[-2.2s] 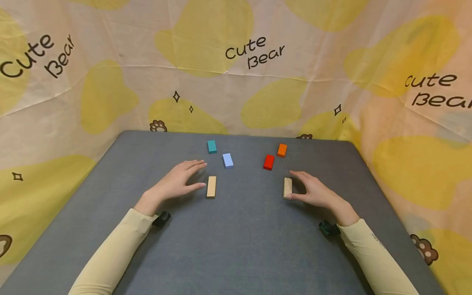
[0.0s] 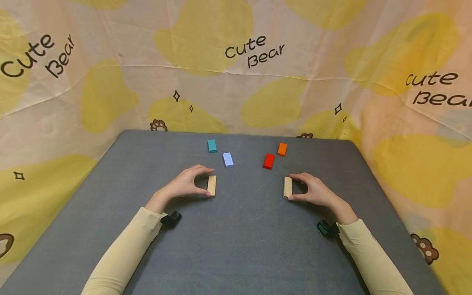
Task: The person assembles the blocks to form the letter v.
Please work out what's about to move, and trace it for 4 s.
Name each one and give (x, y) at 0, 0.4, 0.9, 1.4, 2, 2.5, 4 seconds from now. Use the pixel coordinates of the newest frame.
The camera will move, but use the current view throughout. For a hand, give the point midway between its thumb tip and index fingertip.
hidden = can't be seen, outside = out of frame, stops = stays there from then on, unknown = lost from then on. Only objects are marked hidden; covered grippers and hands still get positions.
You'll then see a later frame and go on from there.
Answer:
plain wooden block: (212, 186) (212, 186) (212, 186) (211, 186) (213, 184) (215, 185) (219, 194)

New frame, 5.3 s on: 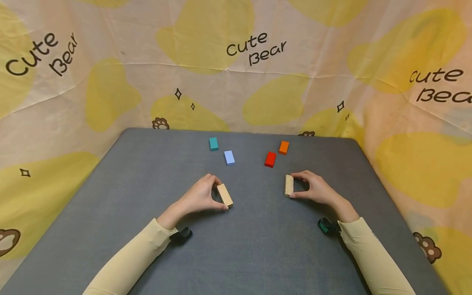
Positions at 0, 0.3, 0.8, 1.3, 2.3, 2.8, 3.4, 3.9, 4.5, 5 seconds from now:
plain wooden block: (225, 195) (226, 196) (226, 197) (226, 200) (227, 205) stops
left hand: (221, 197) (222, 199) (222, 200) (223, 203) (223, 209) (223, 209) (222, 206) (219, 204) (221, 199) (221, 200)

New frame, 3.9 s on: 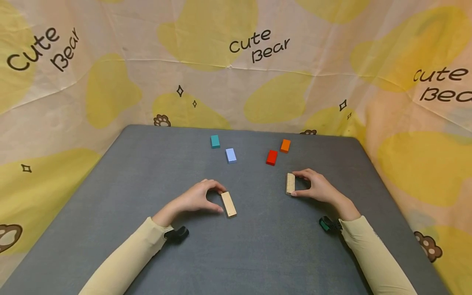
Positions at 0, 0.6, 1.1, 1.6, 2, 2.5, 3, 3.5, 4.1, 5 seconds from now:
plain wooden block: (291, 183) (291, 183) (291, 183) (290, 183) (290, 184) (287, 184) (284, 185) (278, 188) (272, 191) (262, 195)
right hand: (290, 184) (290, 185) (289, 184) (290, 184) (289, 185) (287, 186) (283, 185) (278, 189) (271, 192) (261, 197)

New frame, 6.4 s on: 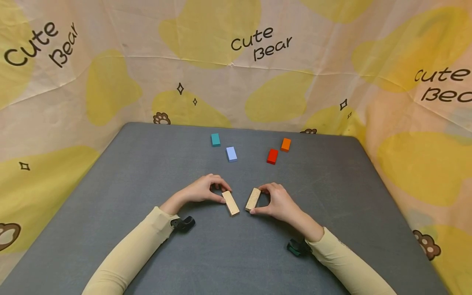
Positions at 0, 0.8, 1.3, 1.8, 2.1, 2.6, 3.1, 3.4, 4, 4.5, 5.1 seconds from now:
right hand: (252, 201) (250, 204) (249, 204) (249, 203) (251, 200) (257, 191) (263, 180) (266, 173) (269, 165) (272, 160) (276, 155)

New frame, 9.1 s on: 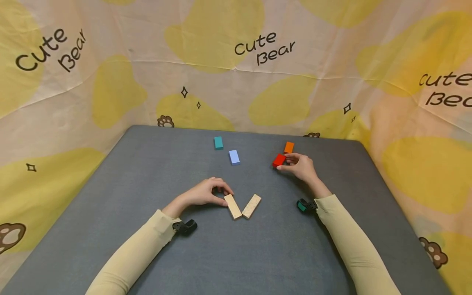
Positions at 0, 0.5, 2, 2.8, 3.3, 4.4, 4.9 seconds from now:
red block: (279, 161) (280, 163) (280, 171) (280, 174) (280, 177) (270, 183) (267, 183)
right hand: (279, 161) (279, 163) (280, 172) (280, 175) (280, 178) (270, 184) (266, 185)

